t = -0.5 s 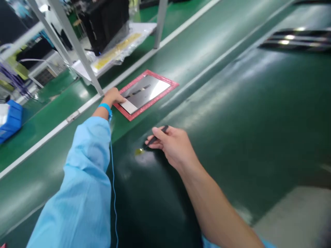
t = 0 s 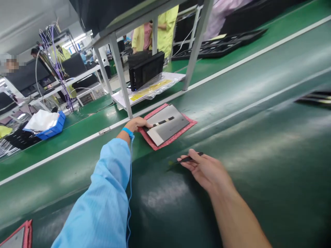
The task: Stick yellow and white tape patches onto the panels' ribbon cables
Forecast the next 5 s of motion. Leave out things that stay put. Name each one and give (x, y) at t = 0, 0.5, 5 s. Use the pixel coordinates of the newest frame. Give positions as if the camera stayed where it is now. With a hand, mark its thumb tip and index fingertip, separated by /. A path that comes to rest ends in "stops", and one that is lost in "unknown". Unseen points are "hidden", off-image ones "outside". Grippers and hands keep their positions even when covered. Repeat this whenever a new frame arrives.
black tweezers: (189, 158) (196, 156) (179, 232)
display panel on red bubble wrap: (167, 125) (133, 157) (155, 206)
yellow tape patch: (171, 164) (188, 156) outside
left hand: (154, 116)/(152, 119) (126, 170)/(121, 162) outside
right hand: (182, 147)/(186, 156) (195, 143)/(190, 147) (172, 212)/(181, 227)

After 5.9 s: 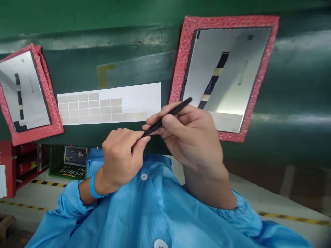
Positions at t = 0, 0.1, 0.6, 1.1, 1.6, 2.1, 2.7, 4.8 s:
black tweezers: (167, 118) (170, 104) (170, 87) (168, 87) (166, 88) (239, 72) (274, 75) hidden
white tape patch: (141, 116) (141, 116) (141, 116) (143, 112) (142, 113) (190, 104) (220, 107) (210, 111)
left hand: (148, 135)/(147, 137) (143, 128)/(142, 124) (138, 116)/(141, 105) (139, 117)/(141, 105) (140, 118)/(142, 105) (142, 118)/(142, 104) (189, 117)/(196, 104) (199, 122)/(209, 115)
right hand: (164, 112)/(164, 113) (166, 96)/(167, 101) (159, 84)/(166, 89) (156, 85)/(165, 89) (153, 87)/(161, 90) (229, 67)/(234, 74) (250, 75)/(258, 77) unknown

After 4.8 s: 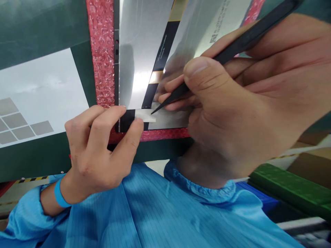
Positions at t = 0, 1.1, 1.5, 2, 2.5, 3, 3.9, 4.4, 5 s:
black tweezers: hidden (237, 50) (245, 49) (268, 36) (267, 43) (236, 52) hidden hidden hidden
display panel on red bubble wrap: (171, 41) (171, 41) (171, 41) (171, 41) (171, 41) (171, 41) outside outside outside
white tape patch: (145, 115) (148, 114) (149, 114) (145, 113) (146, 114) (140, 115) outside outside outside
left hand: (133, 136)/(142, 126) (132, 132)/(143, 113) (130, 133)/(139, 114) (156, 141)/(156, 110) (145, 142)/(144, 111) (126, 139)/(124, 113) unknown

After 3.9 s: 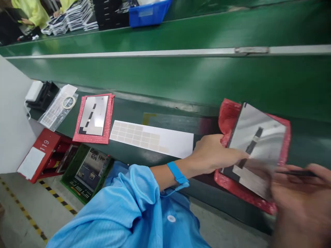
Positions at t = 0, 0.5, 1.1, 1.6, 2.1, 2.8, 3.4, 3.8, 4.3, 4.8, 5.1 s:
black tweezers: hidden hidden (241, 131) (171, 100) stops
display panel on red bubble wrap: (156, 122) (109, 115) (94, 113) (95, 109) stops
white tape patch: (139, 143) (96, 133) (91, 128) (88, 125) stops

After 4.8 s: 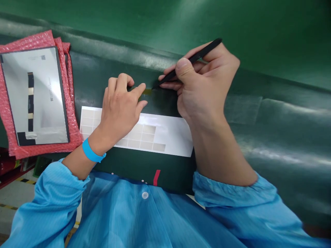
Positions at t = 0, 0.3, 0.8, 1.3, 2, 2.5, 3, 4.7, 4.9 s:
black tweezers: (187, 63) (186, 62) (182, 62) (182, 62) (223, 55) outside outside outside outside
yellow tape patch: (148, 92) (148, 92) (148, 92) (148, 92) (177, 85) (301, 95) outside hidden hidden
left hand: (142, 102)/(145, 90) (142, 102)/(144, 92) (142, 102)/(145, 92) (142, 102)/(145, 91) (140, 98)/(142, 83) (138, 81)/(127, 69) unknown
right hand: (174, 61)/(183, 63) (171, 60)/(180, 64) (169, 59)/(176, 62) (167, 58)/(175, 62) (218, 45)/(221, 50) outside unknown

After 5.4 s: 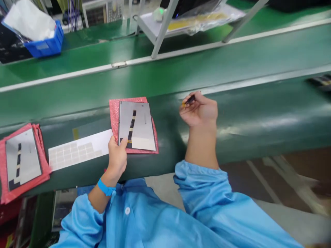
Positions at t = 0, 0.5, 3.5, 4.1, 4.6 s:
black tweezers: (190, 101) (166, 114) hidden hidden (162, 139)
display panel on red bubble wrap: (136, 125) (141, 125) (152, 136) stops
yellow tape patch: (184, 105) (151, 125) hidden (150, 151) (146, 151)
left hand: (127, 136)/(126, 133) (124, 150)/(126, 143) (143, 166)/(146, 155) (149, 169)/(149, 153) (146, 168)/(151, 152)
right hand: (192, 91)/(193, 95) (165, 108)/(166, 111) unknown

